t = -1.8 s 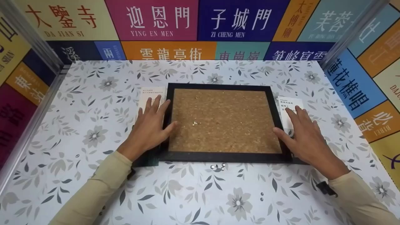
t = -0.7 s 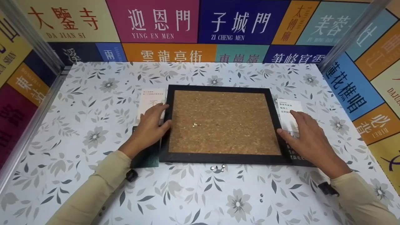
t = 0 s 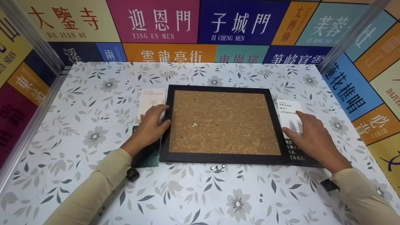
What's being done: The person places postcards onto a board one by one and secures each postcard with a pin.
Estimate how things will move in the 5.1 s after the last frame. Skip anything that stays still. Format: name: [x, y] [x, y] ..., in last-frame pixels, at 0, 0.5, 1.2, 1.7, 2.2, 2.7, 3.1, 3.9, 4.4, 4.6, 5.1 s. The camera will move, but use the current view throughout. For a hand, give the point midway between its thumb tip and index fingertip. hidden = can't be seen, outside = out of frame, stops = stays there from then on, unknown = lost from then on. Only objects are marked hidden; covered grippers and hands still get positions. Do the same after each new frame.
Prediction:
white postcard with black text: [292, 117] [292, 117] [292, 117] [292, 118] [292, 119] [294, 118] [295, 114] [297, 112] [299, 108] [300, 105] [295, 104]
right hand: [294, 117] [298, 121] [299, 130] [300, 130] [304, 129] [305, 127] [312, 119] [316, 115] [319, 110] [320, 109] [312, 111]

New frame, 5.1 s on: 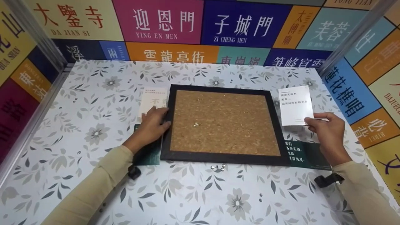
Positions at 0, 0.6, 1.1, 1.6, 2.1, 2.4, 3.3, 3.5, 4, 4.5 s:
white postcard with black text: [296, 106] [287, 106] [279, 106] [270, 108] [263, 109] [260, 110] [246, 110] [242, 110] [238, 110] [233, 109]
right hand: [311, 113] [301, 116] [293, 117] [284, 118] [279, 118] [275, 119] [261, 118] [257, 118] [252, 119] [247, 118]

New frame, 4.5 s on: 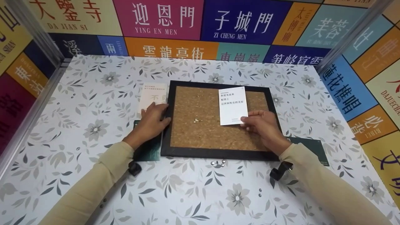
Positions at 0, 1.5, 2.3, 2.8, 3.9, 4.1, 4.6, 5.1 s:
white postcard with black text: [233, 106] [216, 103] [206, 103] [201, 104] [197, 104] [197, 103] [195, 101] [193, 103]
right hand: [247, 115] [231, 111] [221, 112] [216, 112] [212, 111] [212, 110] [210, 109] [207, 112]

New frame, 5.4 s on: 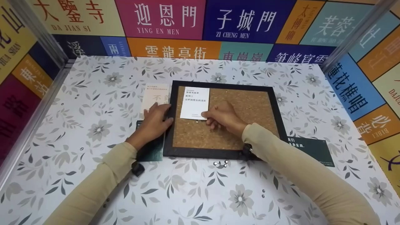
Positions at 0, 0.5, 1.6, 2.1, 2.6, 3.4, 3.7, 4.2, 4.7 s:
left hand: [175, 109] [175, 109] [190, 110] stops
right hand: [208, 114] [209, 116] [217, 121] [225, 135] [225, 155] [221, 161] [221, 162] [222, 161] [224, 151]

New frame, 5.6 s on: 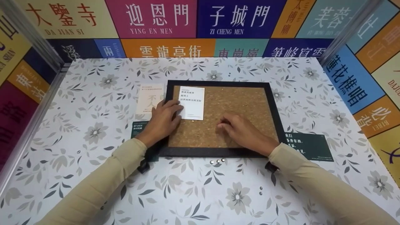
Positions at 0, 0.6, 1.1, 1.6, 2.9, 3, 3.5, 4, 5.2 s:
right hand: [222, 124] [221, 116] [221, 110] [221, 105] [214, 95] [214, 95] [211, 91] [208, 87] [208, 87]

